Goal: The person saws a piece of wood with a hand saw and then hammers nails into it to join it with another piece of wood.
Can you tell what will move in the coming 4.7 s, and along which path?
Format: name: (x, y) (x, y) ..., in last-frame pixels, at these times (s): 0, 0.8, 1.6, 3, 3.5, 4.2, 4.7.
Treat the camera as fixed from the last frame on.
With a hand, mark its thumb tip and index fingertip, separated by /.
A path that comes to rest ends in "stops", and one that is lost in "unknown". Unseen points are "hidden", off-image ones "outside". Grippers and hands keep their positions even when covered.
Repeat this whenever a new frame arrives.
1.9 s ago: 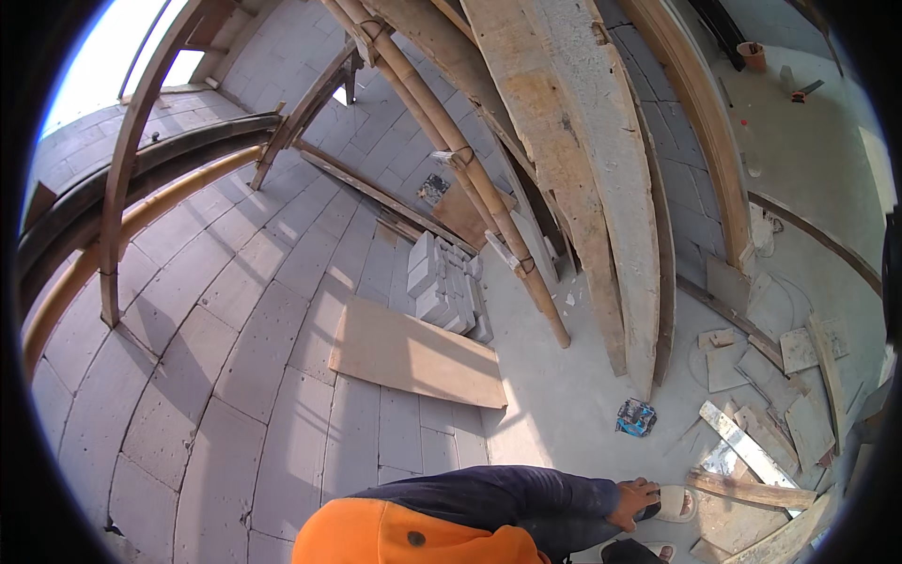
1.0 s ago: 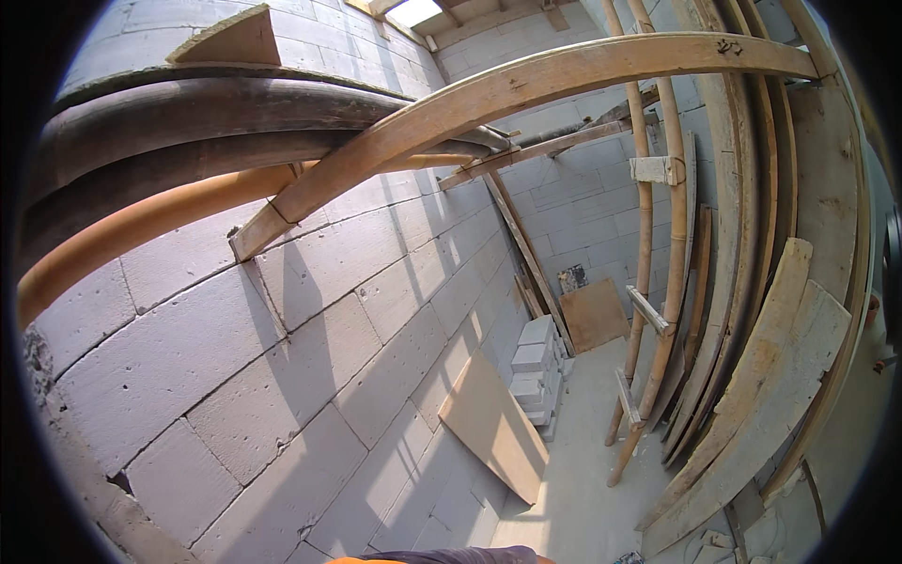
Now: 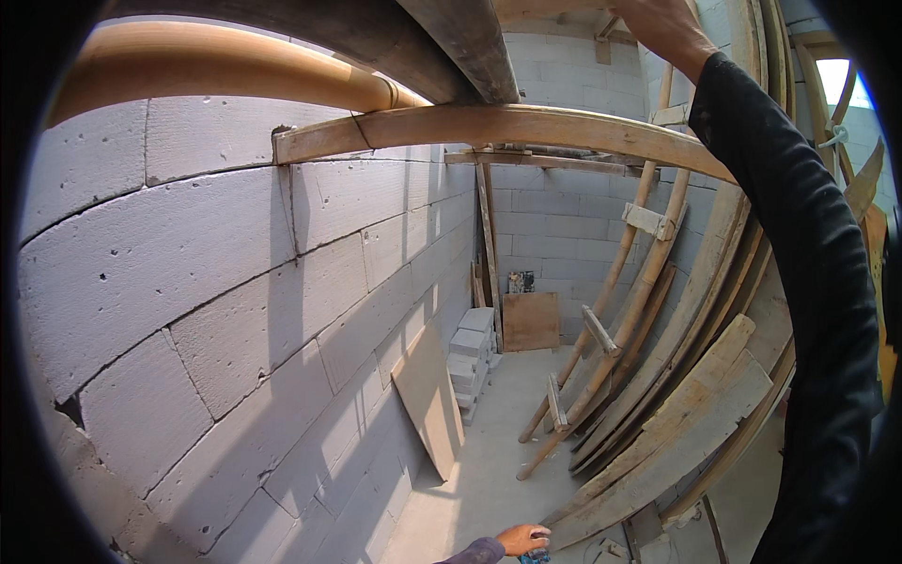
wide wooden plank: (543, 11) (690, 426) (606, 557) outside outside outside outside
left hand: (546, 542)/(548, 531) (679, 447)/(685, 444) (601, 533)/(597, 533) outside outside outside outside
right hand: outside outside/(631, 555) outside outside outside outside outside

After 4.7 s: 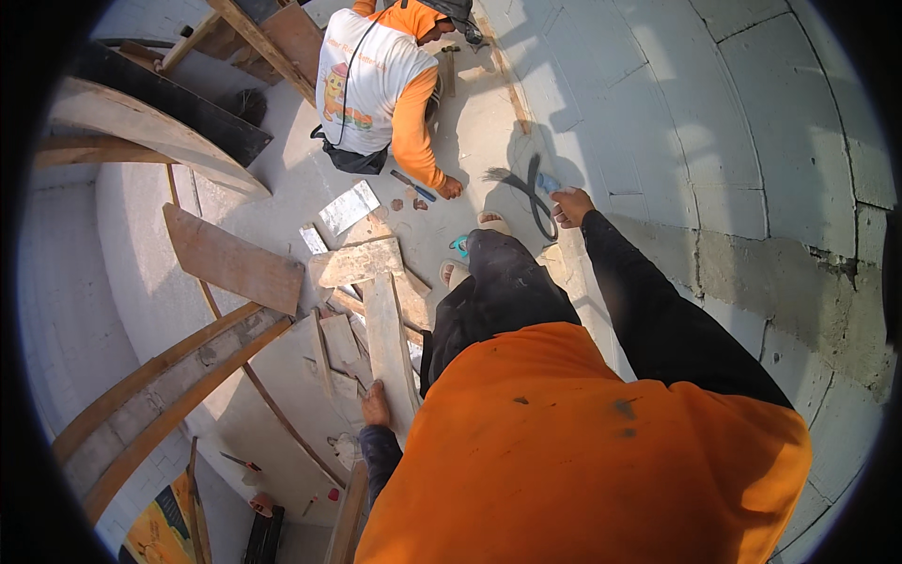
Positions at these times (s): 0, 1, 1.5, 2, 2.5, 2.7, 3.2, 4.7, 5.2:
wide wooden plank: (389, 352) (449, 327) (442, 311) (445, 304) (449, 300) (445, 302) (426, 289) (444, 288) (459, 300)
hand saw: (469, 18) (469, 18) (469, 18) (469, 18) (469, 18) (469, 18) (469, 18) (469, 18) (535, 53)
left hand: (377, 382)/(381, 383) (434, 374)/(445, 382) (420, 368)/(425, 378) (423, 363)/(424, 374) (425, 358)/(428, 369) (426, 361)/(431, 368) (407, 347)/(414, 352) (428, 344)/(431, 349) (446, 352)/(451, 357)
right hand: (549, 192)/(550, 198) (508, 54)/(511, 41) (504, 51)/(513, 43) (518, 49)/(520, 44) (532, 49)/(523, 32) (531, 49)/(524, 32) (546, 49)/(537, 37) (519, 51)/(541, 46) (511, 66)/(521, 74)

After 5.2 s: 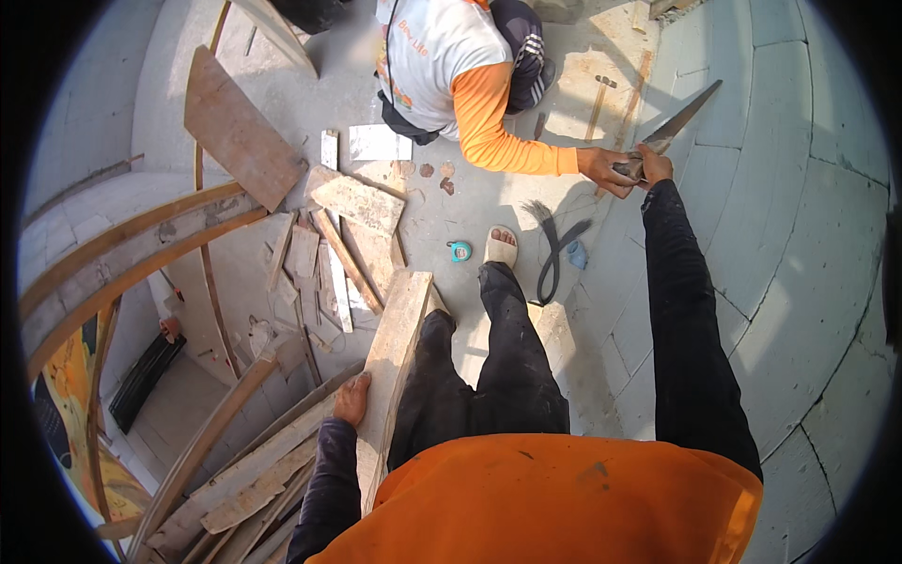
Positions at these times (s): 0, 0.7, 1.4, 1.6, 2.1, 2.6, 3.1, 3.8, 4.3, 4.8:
wide wooden plank: (390, 374) (337, 384) (307, 316) (319, 298) (323, 306) stops
hand saw: (671, 128) (660, 212) (429, 188) (433, 175) (428, 160) (421, 157) (428, 159) (433, 194) (426, 156) (330, 239)
narrow wooden batten: (347, 261) (347, 261) (347, 261) (347, 261) (352, 262) (330, 268) (320, 284) (326, 276) (308, 291) (309, 283)
left hand: (364, 377)/(368, 377) (324, 388)/(329, 388) (302, 324)/(306, 323) (312, 305)/(316, 304) (378, 285)/(365, 282) (356, 295)/(340, 292) (340, 305)/(328, 295) (345, 306)/(332, 296) (328, 315)/(315, 308) (322, 294)/(313, 297)
right hand: (637, 142)/(638, 154) (589, 301)/(603, 290) (408, 243)/(415, 244) (415, 229)/(420, 231) (412, 234)/(415, 232) (405, 231)/(407, 232) (413, 226)/(417, 229) (424, 238)/(429, 242) (398, 235)/(402, 221) (328, 287)/(325, 273)

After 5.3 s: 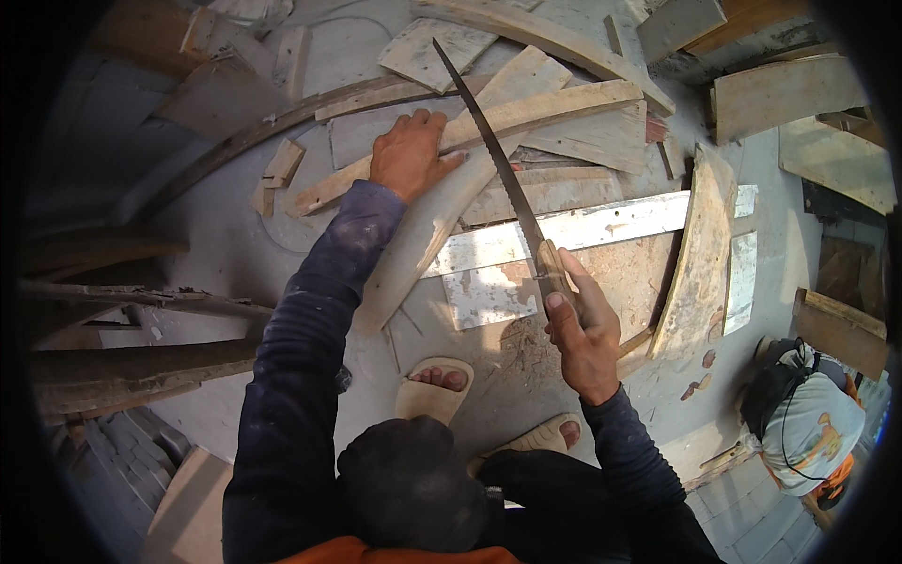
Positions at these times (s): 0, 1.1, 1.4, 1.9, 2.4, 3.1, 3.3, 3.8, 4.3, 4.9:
hand saw: (510, 183) (504, 196) (513, 215) (486, 158) (466, 120) (492, 156) (517, 203) (473, 147) (497, 199) (455, 119)
left hand: (458, 158)/(438, 130) (468, 163)/(446, 139) (468, 160)/(445, 138) (471, 163)/(448, 140) (469, 161)/(446, 138) (476, 162)/(453, 138) (478, 163)/(455, 143) (464, 155)/(441, 135) stops
right hand: (549, 292)/(558, 257) (550, 298)/(555, 261) (551, 313)/(557, 277) (537, 268)/(541, 231) (517, 219)/(521, 190) (533, 248)/(538, 213) (552, 286)/(559, 257) (521, 242)/(525, 213) (537, 300)/(541, 260) (515, 243)/(520, 209)

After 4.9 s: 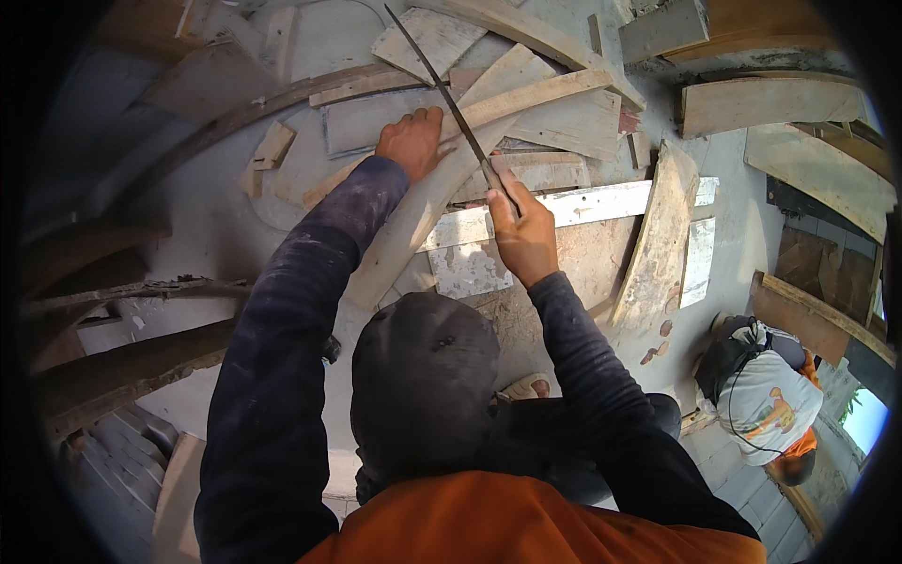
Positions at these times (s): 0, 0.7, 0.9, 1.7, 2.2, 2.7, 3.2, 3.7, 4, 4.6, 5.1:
hand saw: (457, 116) (503, 218) (449, 108) (452, 107) (469, 128) (480, 136) (493, 150) (474, 123) (477, 131) (477, 128) (502, 182)
left hand: (454, 146)/(431, 124) (454, 150)/(431, 130) (454, 150)/(432, 128) (453, 146)/(431, 125) (455, 154)/(429, 112) (463, 151)/(435, 106) (467, 157)/(436, 121) stops
right hand: (506, 229)/(510, 199) (531, 306)/(534, 274) (501, 221)/(504, 189) (492, 204)/(494, 174) (507, 210)/(517, 180) (515, 234)/(518, 190) (532, 239)/(537, 210) (512, 215)/(516, 187) (523, 234)/(525, 205) (514, 220)/(520, 190) (536, 262)/(539, 234)

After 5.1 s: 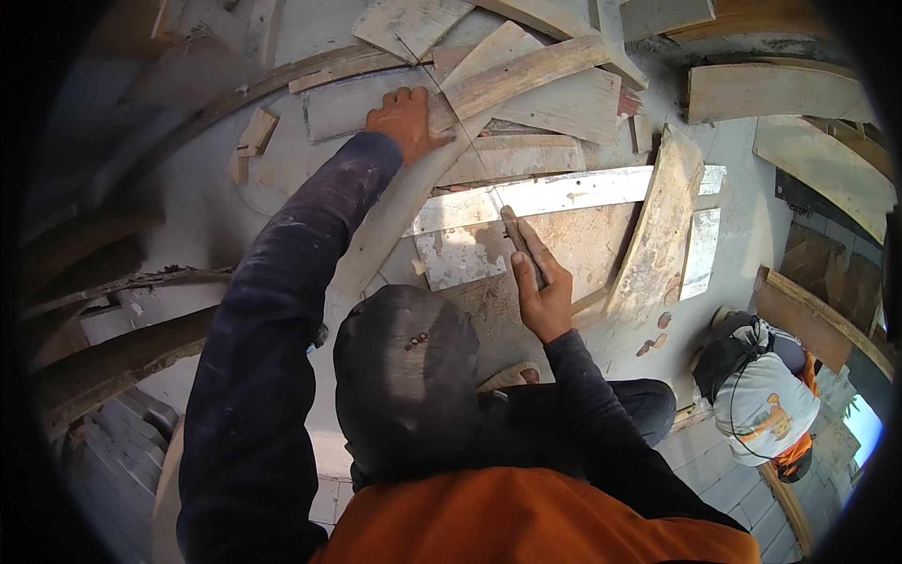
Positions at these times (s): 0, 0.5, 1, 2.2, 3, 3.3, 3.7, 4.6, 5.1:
hand saw: (479, 162) (502, 202) (510, 203) (494, 174) (457, 115) (453, 112) (482, 162) (495, 193) (440, 87)
right hand: (515, 247)/(519, 217) (537, 284)/(539, 253) (543, 277)/(546, 246) (537, 262)/(539, 234) (507, 223)/(510, 194) (498, 217)/(500, 185) (518, 233)/(517, 205) (520, 253)/(521, 225) (496, 202)/(497, 172)

